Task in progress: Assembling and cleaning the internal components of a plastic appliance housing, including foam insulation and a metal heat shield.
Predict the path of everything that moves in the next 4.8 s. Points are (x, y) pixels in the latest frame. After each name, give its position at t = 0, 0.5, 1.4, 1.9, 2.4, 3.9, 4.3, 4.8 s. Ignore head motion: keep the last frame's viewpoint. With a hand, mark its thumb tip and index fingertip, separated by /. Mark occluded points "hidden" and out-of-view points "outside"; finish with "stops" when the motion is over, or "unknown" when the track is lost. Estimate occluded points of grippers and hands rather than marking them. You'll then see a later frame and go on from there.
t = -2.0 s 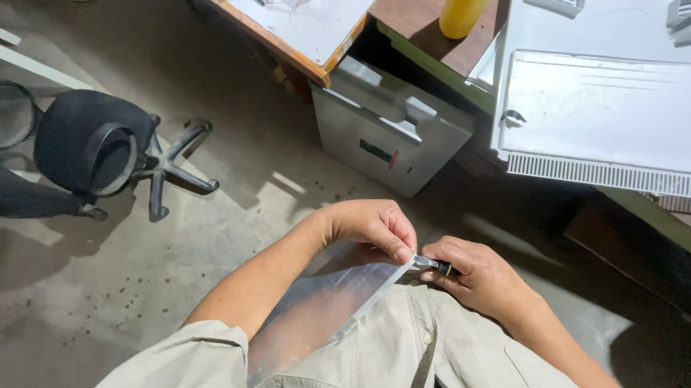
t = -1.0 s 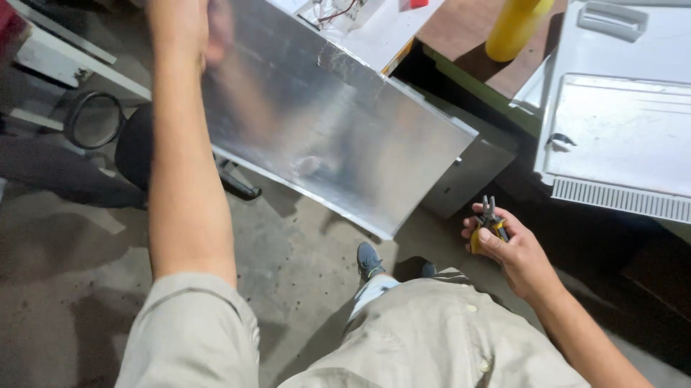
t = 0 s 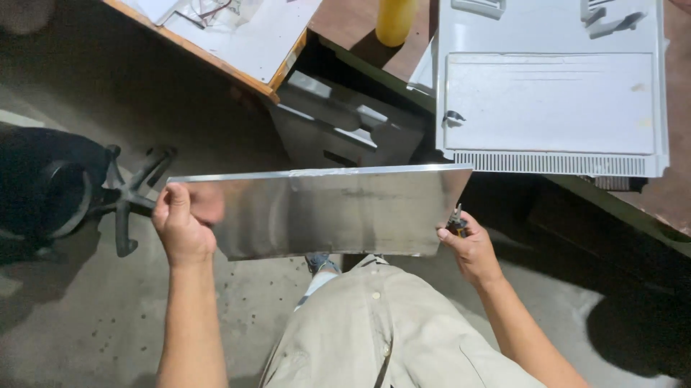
shiny metal heat shield sheet: (329, 212) (354, 199) (405, 174) (434, 145) (519, 118) (628, 87) (609, 91) (572, 123)
yellow-handled pliers: (458, 223) (483, 198) (537, 246) (585, 226) outside outside stops
left hand: (173, 180)/(189, 190) (235, 161)/(238, 165) (286, 168)/(295, 161) (328, 135)/(337, 129) (423, 105)/(426, 102) (551, 73)/(538, 69) (533, 76)/(521, 70) (496, 92)/(489, 86)
right hand: (437, 231)/(446, 215) (467, 208)/(470, 194) (561, 208)/(530, 195) (605, 227)/(594, 219) (678, 196)/outside (622, 158)/(620, 152) (681, 144)/(664, 142) outside

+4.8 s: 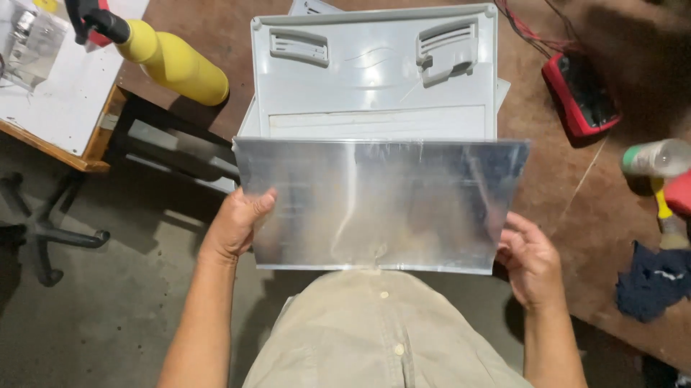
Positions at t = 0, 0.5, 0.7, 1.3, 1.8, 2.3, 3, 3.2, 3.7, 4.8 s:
shiny metal heat shield sheet: (378, 205) (374, 186) (373, 173) (393, 172) (397, 170) (390, 174) (369, 181) (370, 184) (374, 185) (379, 182)
white vented plastic housing panel: (375, 108) (375, 108) (375, 108) (375, 108) (375, 108) (375, 108) (375, 108) (375, 108) (361, 103) (378, 107)
left hand: (279, 188)/(275, 178) (275, 172)/(267, 155) (277, 168)/(256, 147) (286, 166)/(273, 148) (285, 165)/(267, 144) (283, 167)/(271, 149) (282, 172)/(269, 156) (277, 183)/(267, 161) (282, 178)/(273, 167) (278, 155)/(255, 144)
right hand: (521, 232)/(513, 211) (487, 202)/(495, 189) (481, 181)/(492, 169) (488, 183)/(509, 172) (482, 186)/(509, 182) (478, 190)/(503, 180) (474, 200)/(499, 188) (476, 201)/(501, 186) (475, 197)/(506, 189) (531, 163)/(529, 168)

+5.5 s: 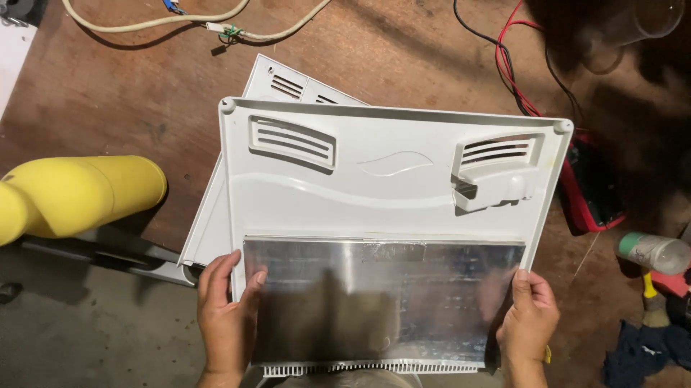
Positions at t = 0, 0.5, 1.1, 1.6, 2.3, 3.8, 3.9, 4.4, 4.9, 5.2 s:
shiny metal heat shield sheet: (378, 303) (368, 295) (366, 288) (368, 290) (368, 288) (379, 279) (374, 283) (371, 282) (369, 296) (369, 306)
white vented plastic housing panel: (383, 232) (370, 220) (367, 216) (367, 218) (366, 216) (382, 195) stops
left hand: (259, 276)/(236, 254) (251, 263)/(240, 257) (254, 254)/(240, 252) (254, 258)/(239, 253) (256, 253)/(239, 242) (268, 207)/(252, 226) (266, 212)/(252, 224) (248, 321)/(248, 294) (251, 310)/(253, 295) (250, 310)/(251, 301)
right hand: (523, 272)/(522, 273) (501, 266)/(506, 263) (499, 256)/(508, 258) (497, 255)/(506, 259) (497, 248)/(508, 252) (353, 208)/(366, 213) (351, 207)/(366, 211) (359, 196)/(377, 200) (314, 284)/(318, 261) (288, 364)/(267, 340)

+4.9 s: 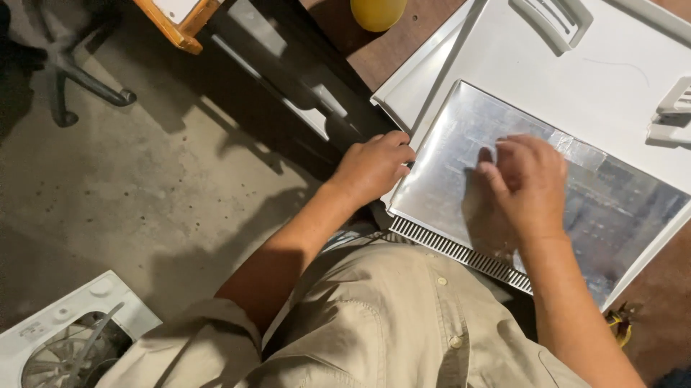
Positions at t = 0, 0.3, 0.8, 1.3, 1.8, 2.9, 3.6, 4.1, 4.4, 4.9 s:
shiny metal heat shield sheet: (534, 199) (540, 204) (556, 206) (548, 202) (547, 200) (560, 197) (535, 185) (537, 190) (546, 191) (567, 202)
white vented plastic housing panel: (561, 129) (561, 129) (561, 129) (561, 129) (561, 129) (561, 129) (554, 136) (561, 134) (575, 139) (591, 137)
small strip of black tape: hidden hidden hidden hidden (421, 145) (430, 162) stops
left hand: (404, 171)/(409, 161) (405, 171)/(409, 164) (407, 165)/(410, 161) (408, 162)/(418, 149) (416, 153)/(415, 145) (417, 187)/(436, 179) (460, 235)/(491, 211) (468, 244)/(505, 219) (477, 255)/(513, 221) (562, 288)/(587, 246)
right hand: (485, 169)/(500, 150) (420, 229)/(421, 198) (428, 235)/(431, 213) (449, 233)/(446, 206) (438, 229)/(440, 204) (424, 222)/(431, 196) (615, 263)/(641, 259) (607, 264)/(608, 253) (590, 266)/(594, 257) (686, 370)/outside

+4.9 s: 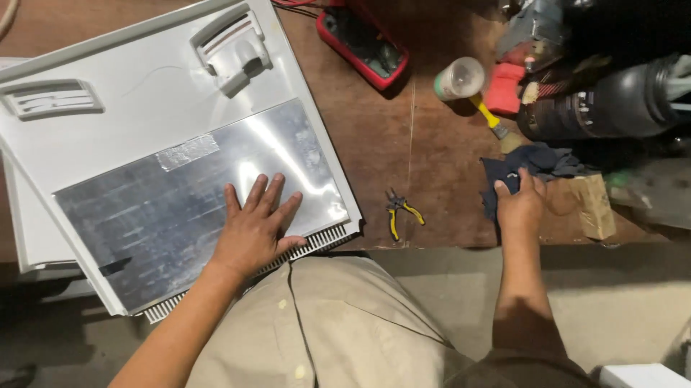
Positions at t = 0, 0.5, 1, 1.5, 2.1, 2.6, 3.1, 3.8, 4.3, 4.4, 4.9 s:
white vented plastic housing panel: (178, 145) (178, 145) (178, 145) (178, 145) (178, 145) (178, 145) (182, 146) (161, 149) (164, 148) (164, 149) (170, 146)
dark blue cleaning cloth: (505, 181) (326, 176) (241, 167) (256, 194) (287, 140) (241, 179) (203, 165) (93, 192) (83, 196) (103, 244) (101, 225)
left hand: (308, 241)/(299, 194) (229, 220)/(194, 188) (232, 219)/(198, 185) (233, 217)/(198, 184) (232, 215)/(198, 182) (229, 212)/(195, 181) (172, 299)/(105, 275) (187, 286)/(143, 267) stops
right hand: (503, 179)/(524, 168) (347, 196)/(348, 183) (262, 238)/(245, 208) (294, 231)/(277, 199) (298, 171)/(299, 139) (262, 152)/(250, 117) (227, 212)/(214, 181) (157, 212)/(123, 213) (139, 210)/(114, 197) (139, 243)/(127, 239) (130, 220)/(123, 222)

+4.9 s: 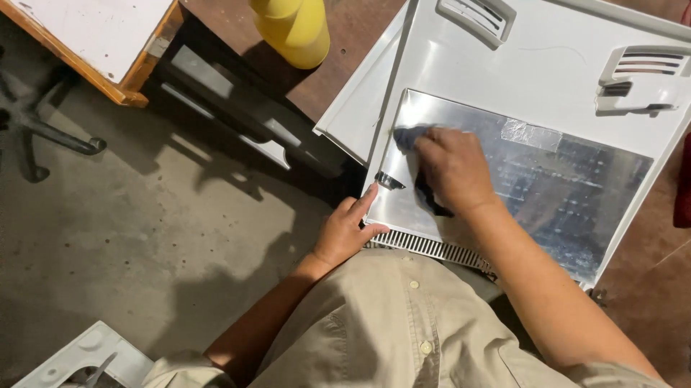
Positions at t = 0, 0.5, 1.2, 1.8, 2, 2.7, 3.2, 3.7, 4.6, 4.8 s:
dark blue cleaning cloth: (416, 145) (503, 167) (568, 205) (438, 213) (380, 203) (382, 208) (407, 187) (406, 181) (413, 142) (404, 142)
small strip of black tape: (390, 181) (390, 181) (390, 181) (390, 181) (390, 181) (390, 181) (384, 177) (373, 176) (277, 230) hidden
left hand: (385, 230)/(373, 186) (384, 231)/(372, 185) (382, 228)/(372, 183) (378, 228)/(368, 181) (372, 226)/(368, 181) (377, 228)/(371, 182) (387, 203)/(378, 169) (370, 177)/(370, 172) (272, 226)/(268, 211) (324, 224)/(312, 204)
right hand: (419, 153)/(413, 150) (511, 168)/(514, 163) (550, 216)/(559, 212) (436, 226)/(434, 227) (383, 216)/(381, 214) (389, 213)/(383, 212) (412, 199)/(410, 201) (413, 196)/(411, 189) (420, 158)/(421, 154) (404, 160)/(407, 163)

